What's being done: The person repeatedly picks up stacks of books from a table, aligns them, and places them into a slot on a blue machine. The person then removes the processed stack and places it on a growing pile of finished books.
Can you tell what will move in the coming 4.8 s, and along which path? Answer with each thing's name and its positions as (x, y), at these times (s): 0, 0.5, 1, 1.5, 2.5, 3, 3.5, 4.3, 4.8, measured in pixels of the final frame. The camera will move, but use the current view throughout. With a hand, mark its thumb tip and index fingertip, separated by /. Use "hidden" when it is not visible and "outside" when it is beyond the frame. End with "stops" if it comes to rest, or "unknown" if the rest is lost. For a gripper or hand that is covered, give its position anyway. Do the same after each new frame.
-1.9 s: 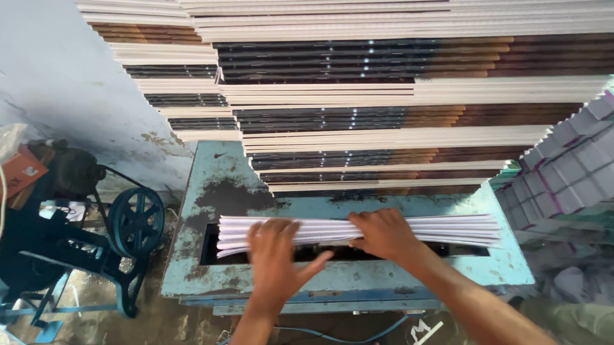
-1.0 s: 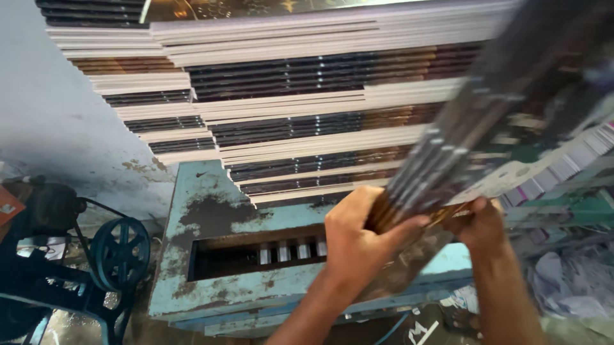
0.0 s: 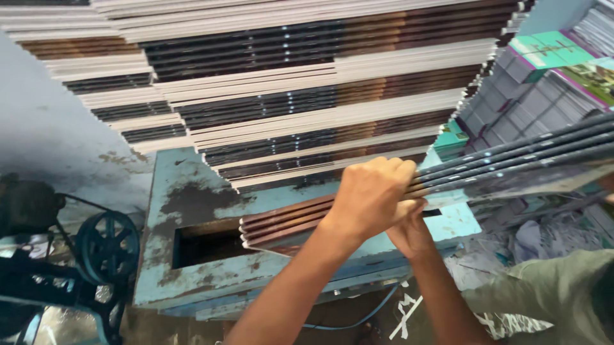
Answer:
stack of glossy notebooks: (432, 190) (440, 200) (498, 223) (511, 227) hidden hidden hidden hidden hidden
stack of glossy notebooks: (297, 10) (297, 10) (297, 10) (297, 10) (297, 10) outside outside outside outside
left hand: (422, 204)/(406, 180) (451, 206)/(437, 180) (529, 238)/(520, 218) (340, 87)/(332, 72) (204, 3)/(168, 1) (116, 15)/(97, 6) (109, 38)/outside (188, 59)/outside (260, 23)/outside
right hand: (423, 205)/(397, 187) (440, 221)/(421, 195) (528, 245)/(516, 237) (436, 210)/(433, 206) (435, 1)/outside (378, 21)/outside (389, 19)/outside (394, 33)/outside (400, 25)/outside

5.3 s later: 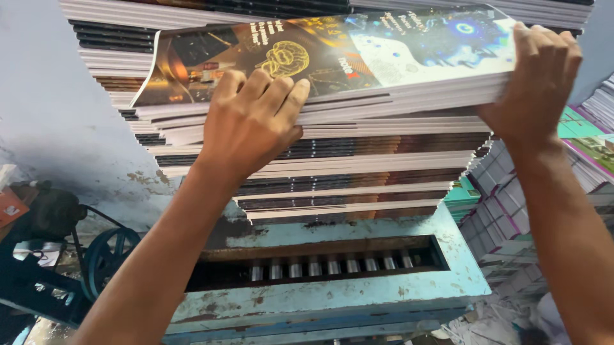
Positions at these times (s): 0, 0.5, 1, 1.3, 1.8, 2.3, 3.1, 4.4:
stack of glossy notebooks: (350, 69) (366, 103) (276, 280) (305, 247) (330, 250) (330, 248) (322, 247) (298, 245)
left hand: (300, 118)/(305, 81) (247, 108)/(263, 76) (183, 284)/(190, 233) (235, 258)/(239, 239) (283, 267)/(281, 231) (249, 272)/(239, 225) (295, 264)/(288, 238) (258, 263)/(253, 244)
right hand: (500, 83)/(513, 48) (523, 97)/(526, 89) (454, 209)/(443, 194) (411, 242)/(418, 218) (411, 256)/(404, 215) (413, 230)/(418, 212) (404, 264)/(407, 226) (401, 252)/(389, 215)

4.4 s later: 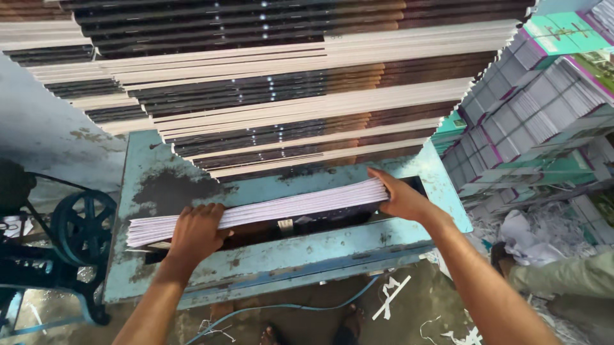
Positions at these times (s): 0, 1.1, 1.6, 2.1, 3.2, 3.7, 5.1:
stack of glossy notebooks: (269, 216) (287, 210) (288, 209) (290, 208) (288, 211) stops
left hand: (230, 232)/(222, 213) (287, 224)/(277, 188) (286, 223)/(276, 201) (287, 222)/(276, 203) (283, 227)/(273, 207) stops
right hand: (384, 205)/(371, 166) (400, 200)/(396, 169) (452, 233)/(461, 221) (381, 282)/(373, 282) (340, 287)/(331, 286) (312, 297)/(300, 298) (304, 226)/(304, 202)

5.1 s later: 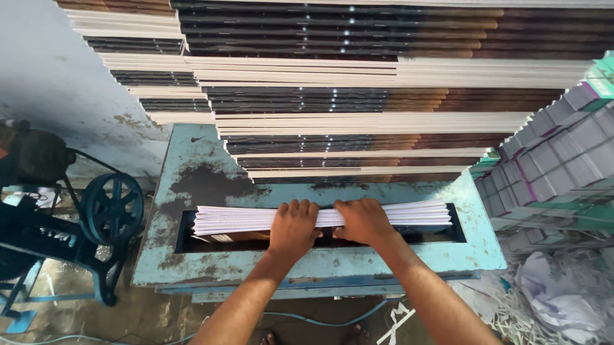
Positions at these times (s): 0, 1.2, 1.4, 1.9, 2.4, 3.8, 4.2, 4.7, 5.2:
left hand: (319, 235)/(312, 215) (319, 237)/(308, 206) (317, 235)/(306, 214) (318, 235)/(307, 215) (319, 235)/(307, 214) (318, 233)/(307, 214) (318, 233)/(308, 214) (317, 234)/(309, 209) (298, 237)/(281, 204)

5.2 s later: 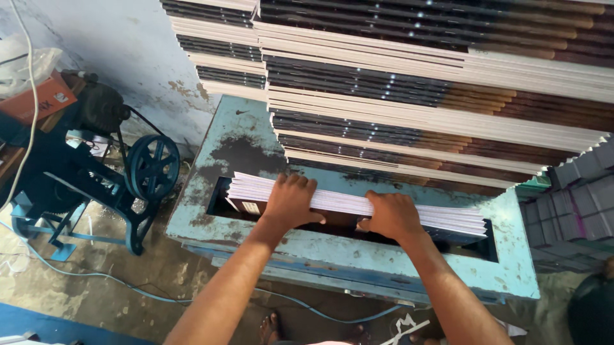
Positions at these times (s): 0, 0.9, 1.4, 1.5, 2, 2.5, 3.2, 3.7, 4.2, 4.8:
left hand: (322, 222)/(311, 186) (324, 219)/(308, 194) (324, 219)/(308, 193) (324, 219)/(308, 194) (324, 219)/(309, 194) (324, 220)/(308, 195) (324, 220)/(308, 196) (324, 220)/(308, 196) (320, 225)/(317, 185) (306, 220)/(294, 193)

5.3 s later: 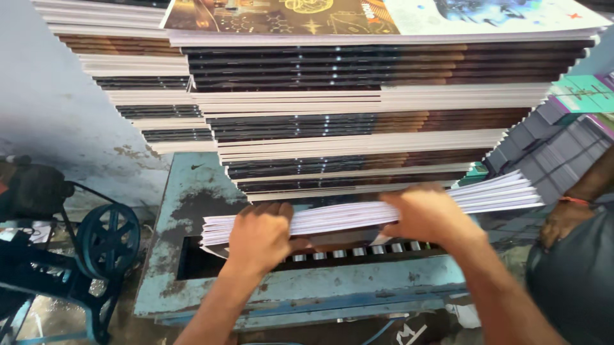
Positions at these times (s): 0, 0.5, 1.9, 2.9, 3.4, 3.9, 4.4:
stack of glossy notebooks: (365, 220) (435, 243) hidden outside outside outside hidden
single notebook with brown and blue cover: (389, 19) (389, 19) (377, 23) (344, 100) (410, 13) (398, 6) (402, 0)
left hand: (308, 245)/(282, 221) (395, 266)/(376, 243) (337, 174)/(326, 163) (258, 68)/(265, 41) (484, 30)/(507, 11) (437, 68)/(434, 13) (378, 68)/outside
right hand: (384, 236)/(385, 201) (465, 253)/(458, 221) (401, 42)/(382, 35) (384, 62)/(377, 13) (455, 85)/(474, 64) (470, 72)/(503, 1) (481, 68)/(481, 2)

